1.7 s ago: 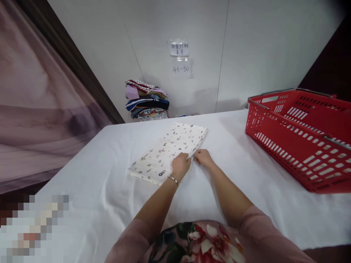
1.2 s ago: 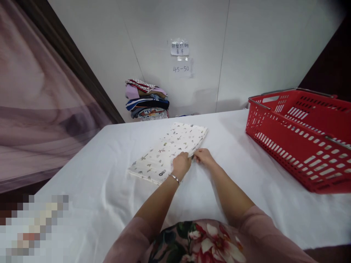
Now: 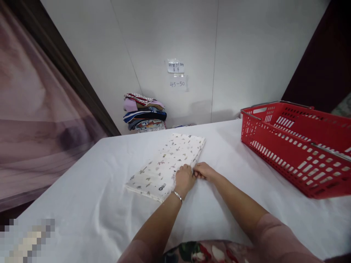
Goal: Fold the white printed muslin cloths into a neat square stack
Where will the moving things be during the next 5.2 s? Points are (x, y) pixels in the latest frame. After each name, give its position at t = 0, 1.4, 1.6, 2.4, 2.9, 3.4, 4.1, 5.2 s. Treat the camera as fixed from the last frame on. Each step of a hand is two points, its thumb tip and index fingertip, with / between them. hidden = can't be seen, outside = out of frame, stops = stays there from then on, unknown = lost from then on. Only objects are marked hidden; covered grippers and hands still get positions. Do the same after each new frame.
right hand: (194, 170)/(195, 172) (200, 149)/(202, 149) (199, 150)/(200, 150) (198, 151)/(199, 151) (198, 151)/(200, 152) (198, 150)/(200, 152) (195, 155)/(198, 157) (198, 150)/(201, 153)

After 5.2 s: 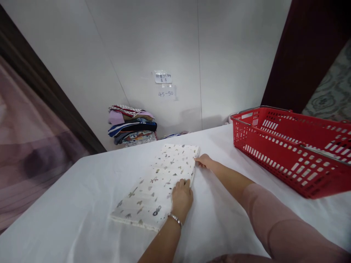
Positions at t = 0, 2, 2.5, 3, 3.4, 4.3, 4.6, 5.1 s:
white printed muslin cloth: (160, 183) (162, 183) (162, 185) (168, 186) (171, 185) (167, 185) stops
left hand: (188, 189)/(190, 182) (187, 190)/(190, 182) (187, 190)/(190, 182) (194, 197)/(196, 195) (180, 158)/(176, 154) (190, 158)/(188, 155) (202, 164)/(200, 165) (200, 164)/(199, 165)

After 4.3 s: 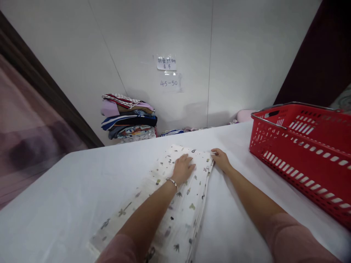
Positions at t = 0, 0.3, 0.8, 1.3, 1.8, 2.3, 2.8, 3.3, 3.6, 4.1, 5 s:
white printed muslin cloth: (165, 196) (164, 195) (163, 196) (163, 195) (161, 195) (161, 195) (164, 198) (166, 198) (168, 199) (173, 199) (166, 225)
left hand: (195, 164)/(192, 159) (209, 173)/(206, 173) (206, 172)/(205, 172) (208, 171)/(207, 172) (210, 183)/(209, 173) (210, 186)/(210, 178) (210, 196)/(205, 180) (213, 200)/(205, 181) (214, 200)/(205, 182) (193, 237)/(184, 218) outside
right hand: (213, 156)/(211, 151) (216, 154)/(214, 151) (212, 169)/(209, 168) (213, 168)/(210, 169) (213, 155)/(215, 153) (209, 153)/(209, 152) (206, 155)/(204, 149) (183, 161)/(184, 152) (179, 160)/(180, 154) (187, 187)/(186, 175) outside

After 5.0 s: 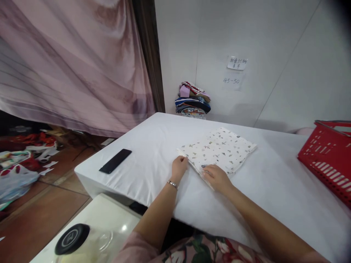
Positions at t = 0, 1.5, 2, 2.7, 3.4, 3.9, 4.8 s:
left hand: (187, 158)/(187, 162) (195, 166)/(194, 166) (194, 167)/(192, 165) (194, 167)/(193, 164) (193, 165)/(193, 164) (191, 160)/(192, 159) (183, 150)/(182, 152)
right hand: (204, 173)/(202, 174) (200, 166)/(200, 170) (201, 165)/(200, 167) (202, 168)/(200, 170) (204, 165)/(200, 164) (204, 165)/(201, 166) (217, 177)/(207, 168)

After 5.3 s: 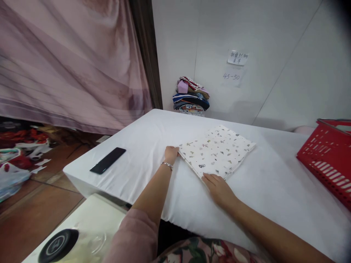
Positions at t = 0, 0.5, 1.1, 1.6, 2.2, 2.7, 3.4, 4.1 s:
left hand: (178, 148)/(177, 149) (172, 148)/(172, 148) (178, 152)/(182, 152) (177, 151)/(182, 150) (178, 153)/(181, 152) (177, 153)/(181, 152) (177, 151)/(181, 151) (170, 153)/(176, 150)
right hand: (211, 185)/(201, 178) (209, 192)/(202, 181) (195, 165)/(197, 169) (195, 165)/(196, 169) (199, 175)/(196, 172) (209, 185)/(201, 176) (208, 186)/(199, 177) (205, 195)/(198, 181)

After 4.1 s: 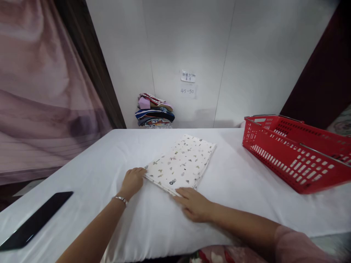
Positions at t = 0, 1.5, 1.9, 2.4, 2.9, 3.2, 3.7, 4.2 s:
white printed muslin cloth: (182, 164) (179, 168) (180, 168) (180, 168) (182, 167) (186, 162) (188, 158) (191, 162)
left hand: (140, 177)/(147, 171) (165, 173)/(161, 165) (165, 173)/(160, 165) (163, 171)/(160, 165) (151, 159)/(149, 161) (157, 148)/(152, 147) (166, 165)/(158, 162) (156, 169)/(148, 170)
right hand: (183, 209)/(173, 197) (167, 155)/(167, 149) (173, 149)/(173, 144) (192, 138)/(194, 136) (201, 142)/(205, 141) (210, 142)/(214, 145) (217, 149)/(220, 151) (227, 165)/(230, 163)

